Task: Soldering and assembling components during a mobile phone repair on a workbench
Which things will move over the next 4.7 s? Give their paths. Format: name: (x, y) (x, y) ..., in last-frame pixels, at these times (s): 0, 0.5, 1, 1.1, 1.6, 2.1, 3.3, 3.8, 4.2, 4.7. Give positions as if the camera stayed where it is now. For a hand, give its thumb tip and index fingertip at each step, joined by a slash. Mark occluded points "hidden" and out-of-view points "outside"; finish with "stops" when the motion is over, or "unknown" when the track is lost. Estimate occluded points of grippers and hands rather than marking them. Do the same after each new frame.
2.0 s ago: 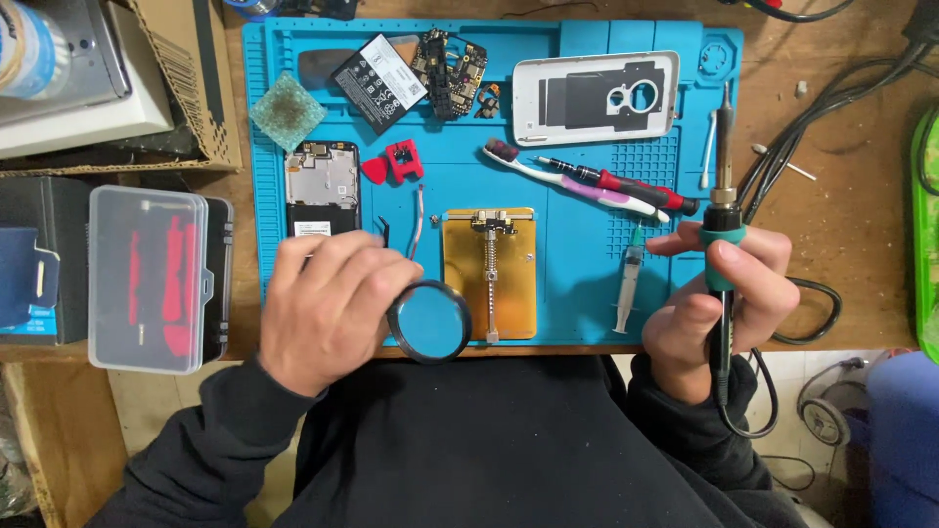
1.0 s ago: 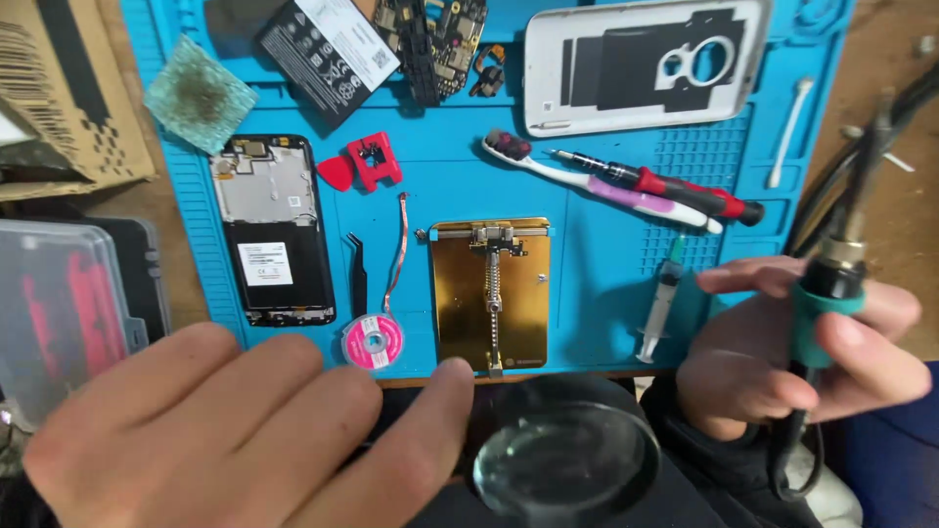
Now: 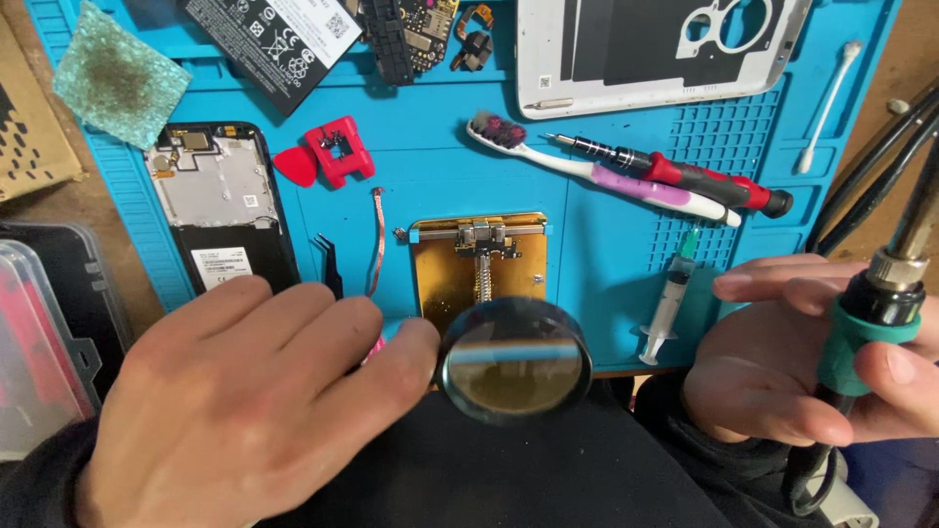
black magnifying glass: (514, 361) (534, 469) (512, 348) (512, 349) (512, 348) (509, 335) (505, 326) (504, 324) (503, 331) (507, 331)
left hand: (406, 343)/(406, 341) (401, 334)/(409, 368) (405, 310)/(400, 332) (417, 317)/(404, 329) (430, 333)/(403, 330) (400, 303)/(400, 323) (401, 303)/(402, 318) (397, 295)/(398, 319) (396, 305)/(402, 316) (391, 306)/(398, 317)

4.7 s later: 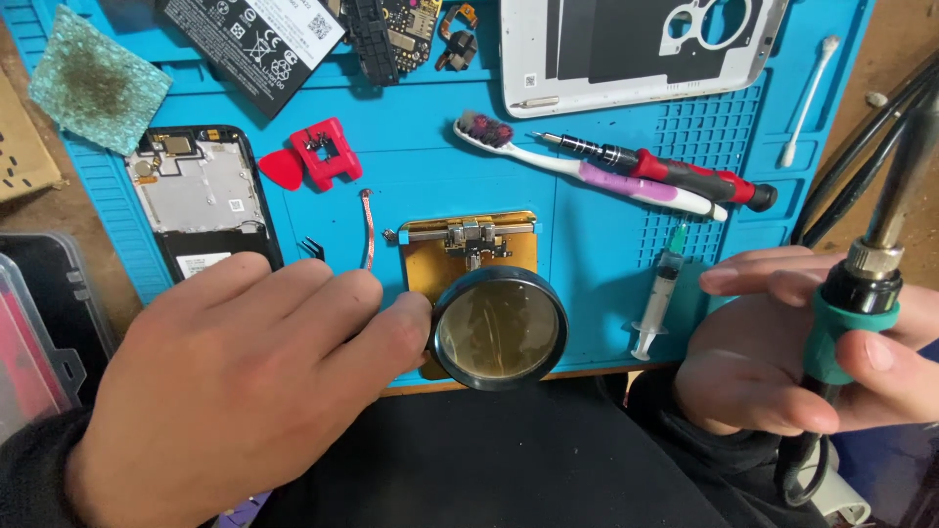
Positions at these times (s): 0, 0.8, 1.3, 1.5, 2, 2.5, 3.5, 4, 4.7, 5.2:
black magnifying glass: (499, 329) (498, 331) (495, 333) (496, 332) (489, 337) (494, 367) (498, 360) (496, 354) stops
soldering iron with green grip: (847, 329) (851, 326) (847, 333) (850, 334) (862, 363) (873, 363) stops
left hand: (381, 305)/(388, 317) (385, 322)/(396, 317) (382, 312)/(392, 319) (388, 316)/(389, 321) (414, 328)/(371, 338) (420, 352)/(365, 358) (422, 349)/(376, 351) (418, 349)/(375, 352) (420, 341)/(378, 343) (419, 342)/(379, 339)
right hand: (830, 425)/(856, 337) (825, 421)/(862, 334) (825, 426)/(858, 342) (827, 425)/(863, 340) (835, 464)/(865, 360) (847, 467)/(870, 360) stops

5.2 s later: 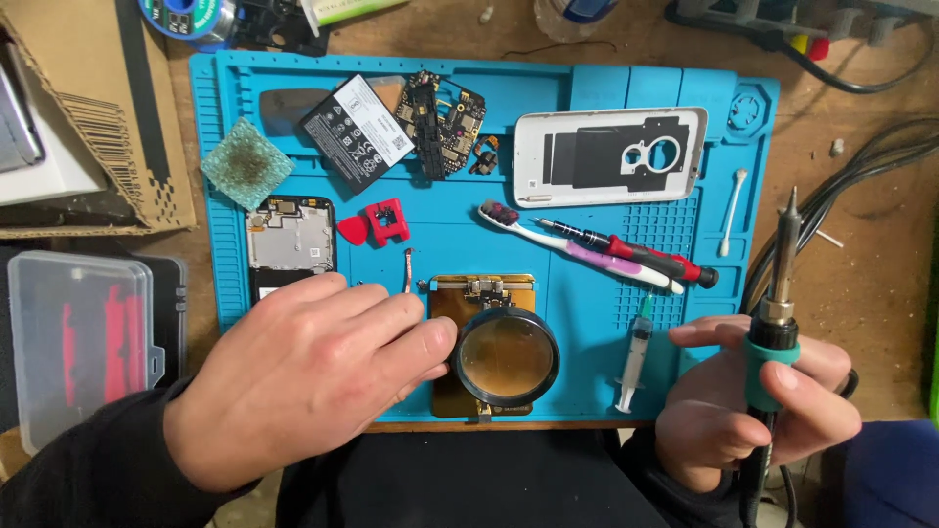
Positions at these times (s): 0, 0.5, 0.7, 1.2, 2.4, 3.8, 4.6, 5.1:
black magnifying glass: (505, 356) (502, 361) (505, 358) (498, 361) (422, 230) (310, 244) stops
soldering iron with green grip: (769, 362) (768, 358) (772, 360) (779, 361) (781, 359) (690, 402) (529, 352) (545, 381)
pink spool of desoldering wick: (408, 285) (408, 285) (408, 285) (408, 285) (408, 285) (367, 392) (397, 393) (431, 389)
left hand: (447, 350)/(419, 343) (442, 352)/(419, 340) (443, 356)/(422, 337) (441, 360)/(425, 338) (362, 267)/(332, 274) (388, 294)/(365, 322) (431, 374)/(432, 374) (444, 381)/(451, 379)
right hand: (757, 433)/(775, 369) (756, 435)/(774, 369) (757, 437)/(778, 369) (769, 437)/(783, 372) (764, 442)/(778, 365) (692, 486)/(665, 411) (472, 397)/(500, 398) (477, 427)/(509, 432)

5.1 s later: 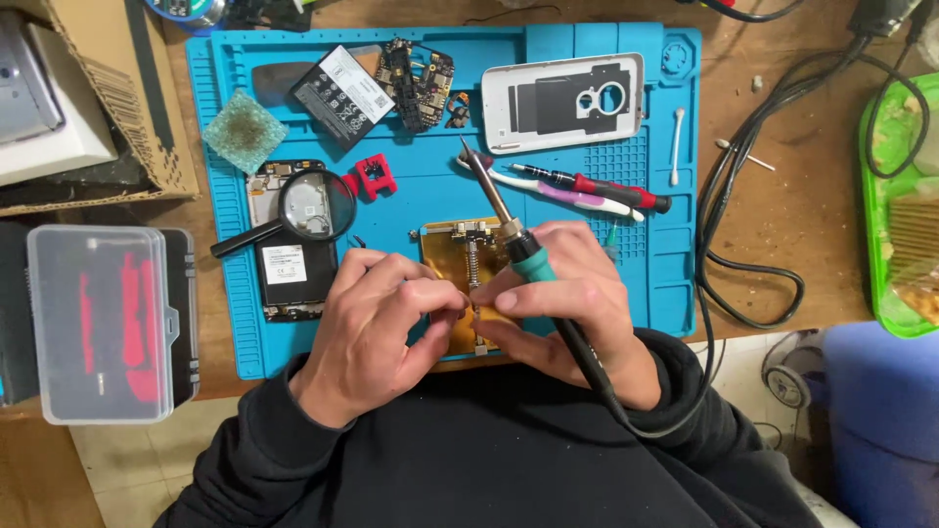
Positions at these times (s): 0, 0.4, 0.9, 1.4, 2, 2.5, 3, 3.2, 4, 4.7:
soldering iron with green grip: (534, 268) (549, 274) (659, 259) (759, 301) (662, 297) (691, 296) (695, 302) (684, 298) (686, 276) (698, 285)
pink spool of desoldering wick: (437, 314) (429, 332) (415, 325) (411, 321) (406, 310) stops
left hand: (448, 308)/(454, 298) (454, 309)/(462, 304) (441, 309)/(450, 307) (455, 304)/(464, 258) (418, 315)/(407, 269) (246, 249)/(260, 204) (259, 243)/(267, 195) (266, 252)/(270, 202) (284, 254)/(271, 193) (149, 72)/outside
right hand: (482, 322)/(509, 308) (490, 309)/(527, 313) (596, 295)/(638, 293) (705, 354)/(713, 317) (581, 312)/(599, 314) (606, 308)/(627, 308) (620, 312)/(632, 311) (618, 312)/(626, 313) (619, 291)/(627, 282) (634, 302)/(638, 296)

